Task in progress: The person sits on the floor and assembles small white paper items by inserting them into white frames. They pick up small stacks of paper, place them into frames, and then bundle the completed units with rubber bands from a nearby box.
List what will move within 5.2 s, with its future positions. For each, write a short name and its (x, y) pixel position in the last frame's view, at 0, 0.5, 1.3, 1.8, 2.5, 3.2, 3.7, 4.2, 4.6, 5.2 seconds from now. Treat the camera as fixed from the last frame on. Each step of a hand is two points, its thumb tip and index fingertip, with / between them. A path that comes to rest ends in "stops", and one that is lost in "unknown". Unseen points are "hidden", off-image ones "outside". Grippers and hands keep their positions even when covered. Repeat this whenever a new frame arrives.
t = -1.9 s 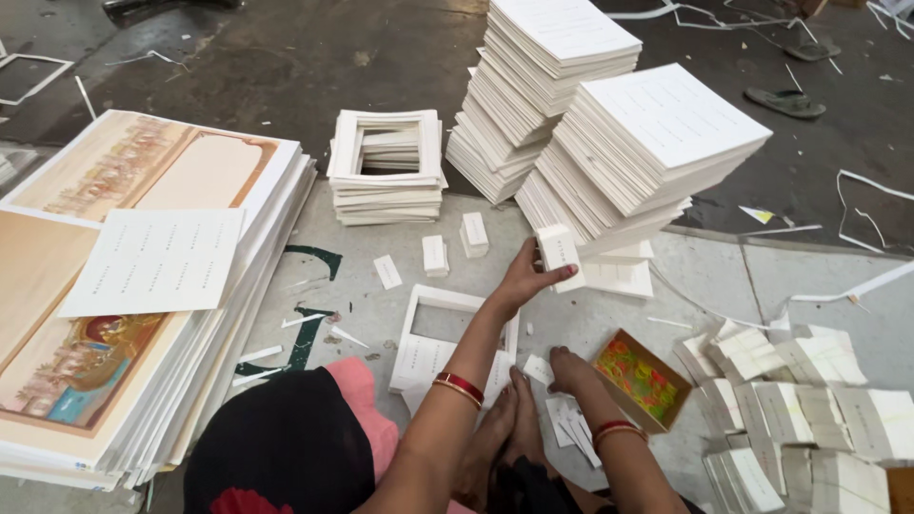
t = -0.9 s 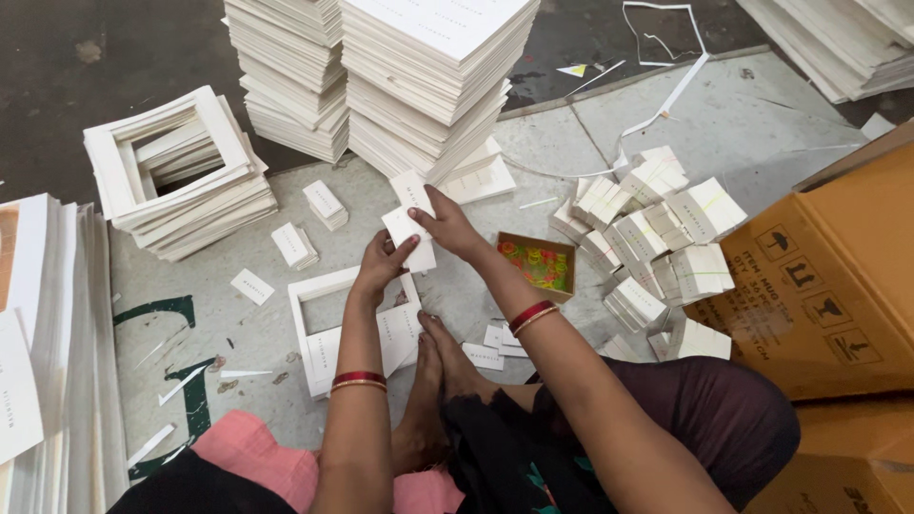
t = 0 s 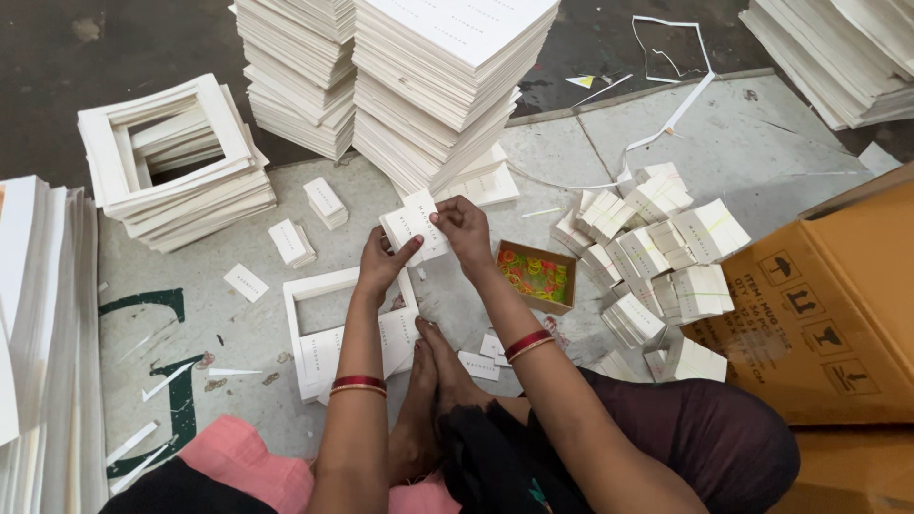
stack of small white cards: (414, 228) (398, 221) (404, 222) (409, 217) (428, 242) (444, 261) (436, 253) (428, 245) (443, 222) (421, 198)
thin rubber band: hidden hidden hidden hidden hidden hidden hidden hidden (481, 202) (459, 182)
left hand: (434, 223)/(405, 207) (426, 214)/(387, 202) (422, 204)/(408, 199) (441, 216)/(411, 186) (477, 278)/(446, 227) (476, 278)/(443, 228) (465, 259)/(445, 213) (433, 236)/(449, 213) (464, 226)/(462, 199) (436, 213)/(437, 158)
right hand: (419, 201)/(423, 197) (416, 196)/(421, 191) (418, 189)/(426, 191) (426, 209)/(422, 182) (420, 266)/(439, 226) (464, 233)/(449, 217) (414, 266)/(420, 221) (519, 260)/(519, 259) (471, 196)/(472, 198) (451, 161)/(449, 165)

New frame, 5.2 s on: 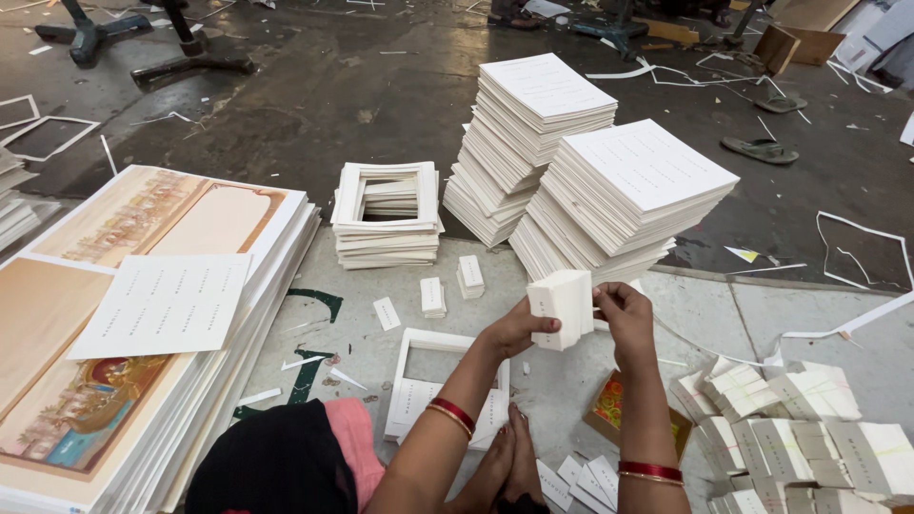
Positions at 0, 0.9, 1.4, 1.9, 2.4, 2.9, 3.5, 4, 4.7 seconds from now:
stack of small white cards: (561, 307) (574, 369) (523, 301) (578, 332) (595, 346) (544, 296) (555, 308) (558, 371) (556, 375)
thin rubber band: (596, 307) (607, 331) (589, 311) (608, 314) (598, 327) (550, 296) hidden hidden hidden
left hand: (573, 323)/(585, 280) (587, 406)/(602, 357) (533, 288)/(544, 267) (569, 376)/(594, 311) (606, 387)/(587, 328) (570, 322)/(531, 297) (580, 339)/(571, 279) (586, 379)/(561, 312) (516, 325)/(521, 318)
right hand: (594, 287)/(591, 289) (617, 294)/(583, 322) (644, 285)/(612, 312) (667, 271)/(586, 294) (592, 320)/(598, 329) (555, 295)/(563, 280) (583, 290)/(581, 286) (589, 360)/(571, 343) (611, 371)/(607, 351)

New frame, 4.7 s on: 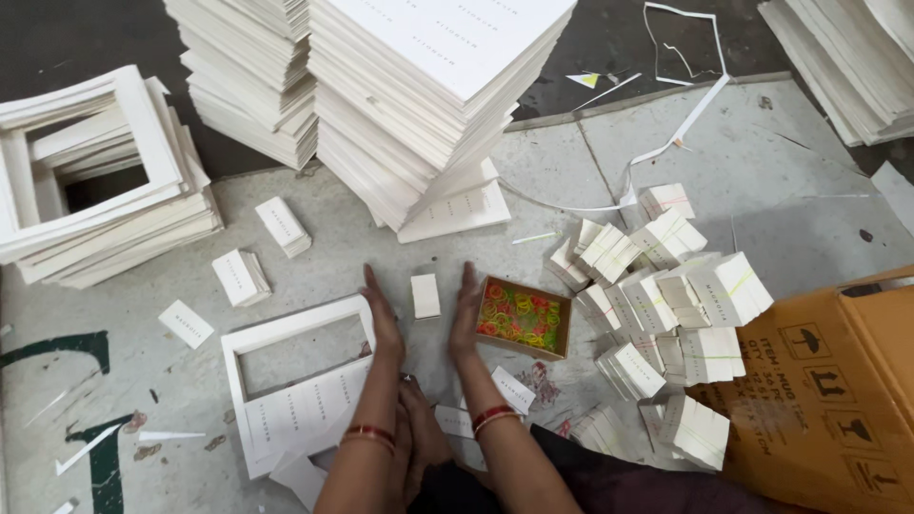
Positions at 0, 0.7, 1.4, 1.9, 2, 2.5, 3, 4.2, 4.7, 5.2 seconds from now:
stack of small white cards: (426, 296) (439, 271) (612, 246) stops
loose white cards: (500, 395) (500, 395) (500, 395) (490, 399) (491, 399) (497, 398) (500, 377) hidden (445, 327) (453, 347)
left hand: (357, 268)/(365, 244) (375, 233)/(422, 237) (460, 407)/(454, 369) (467, 394)/(473, 371) (466, 392)/(472, 369) (468, 388)/(480, 365) (443, 380)/(445, 347) (465, 307)/(443, 272) (458, 286)/(427, 258) (458, 307)/(445, 280)
right hand: (479, 273)/(471, 245) (407, 292)/(436, 219) (522, 319)/(538, 312) (491, 425)/(503, 363) (492, 425)/(508, 363) (493, 417)/(506, 365) (483, 386)/(490, 351) (422, 319)/(431, 285) (428, 290)/(436, 278) (433, 310)/(438, 291)

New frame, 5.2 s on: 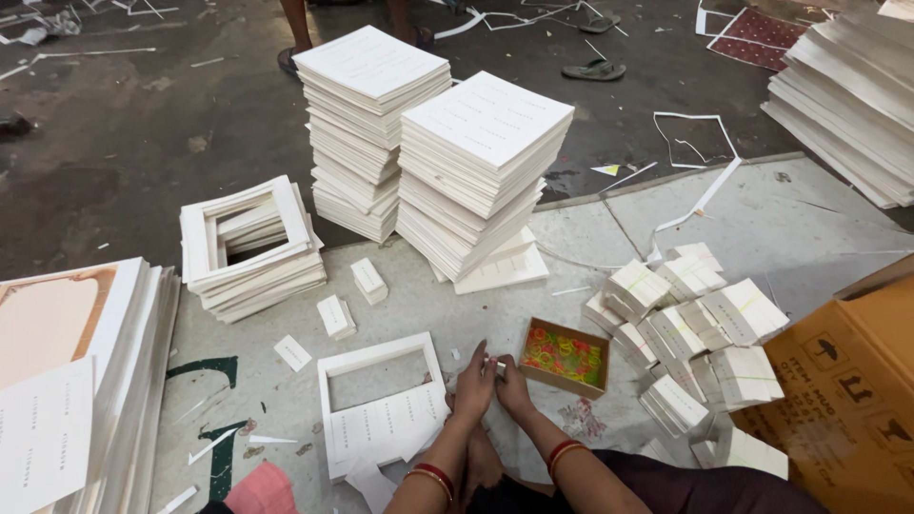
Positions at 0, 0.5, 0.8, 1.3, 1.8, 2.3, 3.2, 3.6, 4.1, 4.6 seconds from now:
loose white cards: (497, 366) (495, 361) (456, 337) (328, 314) hidden hidden hidden hidden hidden hidden
stack of small white cards: (336, 317) (336, 317) (336, 317) (333, 322) (341, 326) (342, 330) (289, 315) (326, 327) (338, 305) (399, 290)
left hand: (503, 343)/(492, 325) (509, 351)/(492, 327) (354, 294)/(344, 288) (314, 286)/(328, 317) (350, 299)/(343, 324) (358, 325)/(340, 311) (286, 292)/(293, 283) (325, 302)/(318, 297) (297, 275)/(336, 272) (438, 296)/(390, 251)
right hand: (484, 355)/(487, 338) (480, 351)/(485, 336) (444, 330)/(443, 317) (318, 308)/(330, 291) (325, 324)/(343, 321) (331, 346)/(337, 317) (348, 280)/(369, 261) (361, 299)/(379, 285) (338, 316)/(357, 301) (417, 266)/(414, 257)

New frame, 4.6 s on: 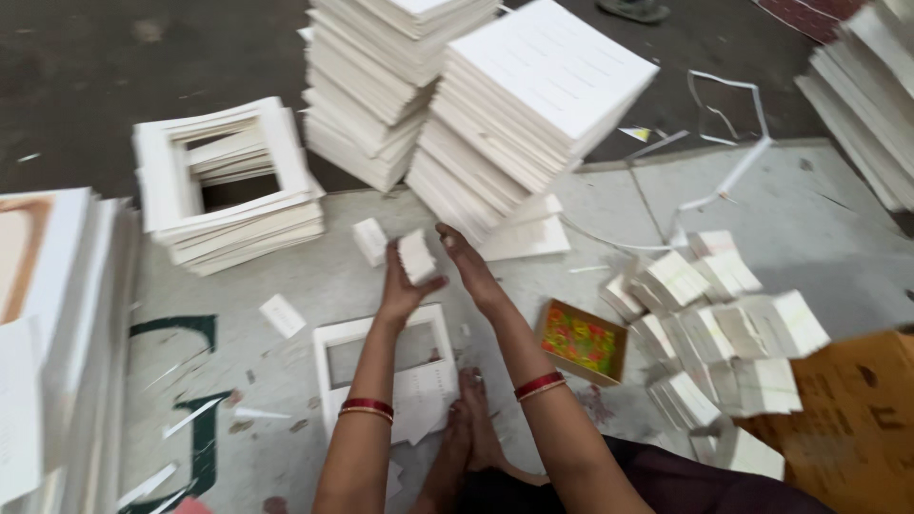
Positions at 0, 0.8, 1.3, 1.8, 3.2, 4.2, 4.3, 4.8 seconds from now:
stack of small white cards: (416, 257) (388, 294) (338, 300) (366, 279) (485, 298) (525, 305) (522, 297) (535, 301)
left hand: (463, 270)/(411, 211) (410, 288)/(385, 271) (352, 286)/(333, 275) (369, 259)/(353, 264) (512, 328)/(484, 266) (529, 302)/(541, 273) (533, 289)/(535, 266) (548, 308)/(551, 259)
right hand: (439, 231)/(431, 216) (418, 227)/(419, 222) (356, 254)/(370, 239) (365, 282)/(377, 267) (494, 270)/(490, 258) (558, 329)/(553, 291) (562, 309)/(555, 276) (533, 270)/(530, 269)

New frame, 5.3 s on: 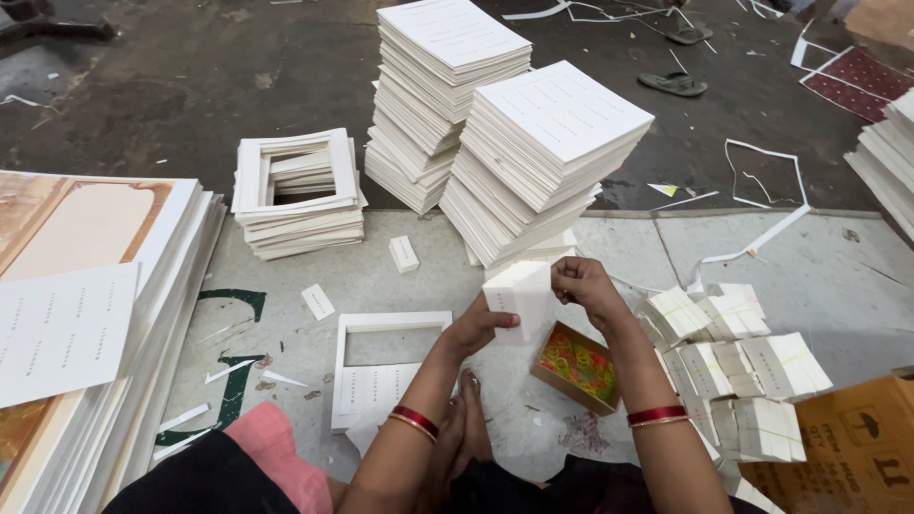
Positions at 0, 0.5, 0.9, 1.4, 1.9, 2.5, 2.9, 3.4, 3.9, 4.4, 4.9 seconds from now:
stack of small white cards: (518, 298) (508, 301) (546, 335) (520, 294) (485, 276) (556, 335) (558, 328) (535, 332) (515, 310) (498, 297) (569, 332)
thin red rubber band: (554, 278) (553, 278) (565, 292) (556, 288) (516, 282) (555, 306) (586, 298) (555, 320) (548, 306) (553, 285) (562, 305)
left hand: (530, 315)/(541, 270) (518, 316)/(535, 271) (556, 369)/(568, 316) (527, 279)/(552, 271) (468, 270)/(505, 235) (542, 383)/(570, 298) (549, 371)/(573, 290) (518, 356)/(562, 296) (498, 323)/(540, 270) (482, 319)/(525, 264) (572, 378)/(574, 295)
right hand: (545, 274)/(549, 277) (571, 265)/(568, 274) (570, 272)/(552, 285) (571, 282)/(578, 304) (658, 247)/(559, 266) (575, 257)/(561, 294) (590, 266)/(571, 291) (572, 275)/(561, 279) (581, 300)/(577, 295) (590, 273)/(591, 279) (567, 293)/(574, 296)

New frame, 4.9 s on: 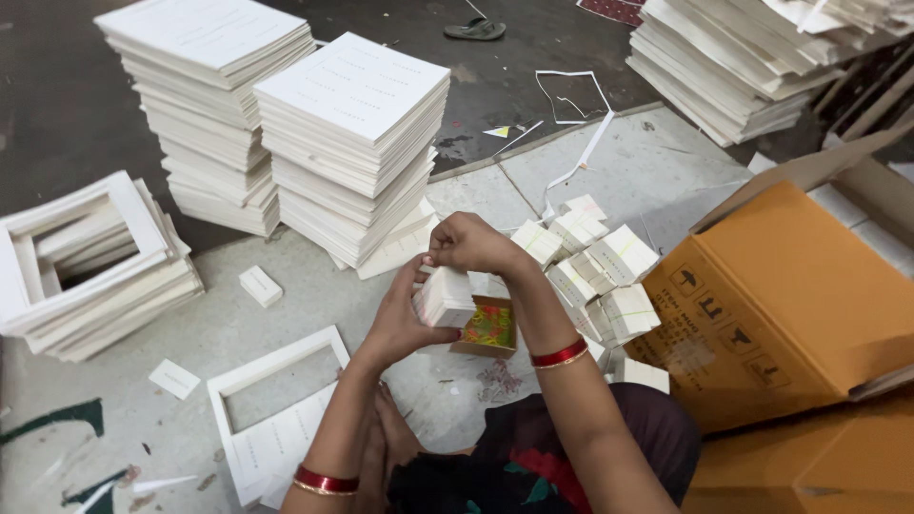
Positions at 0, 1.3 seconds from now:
stack of small white cards: (444, 297) (406, 255)
thin red rubber band: (430, 274) (407, 255)
left hand: (459, 338)/(435, 261) (440, 283)/(392, 237)
right hand: (429, 262)/(437, 261) (407, 245)/(420, 246)

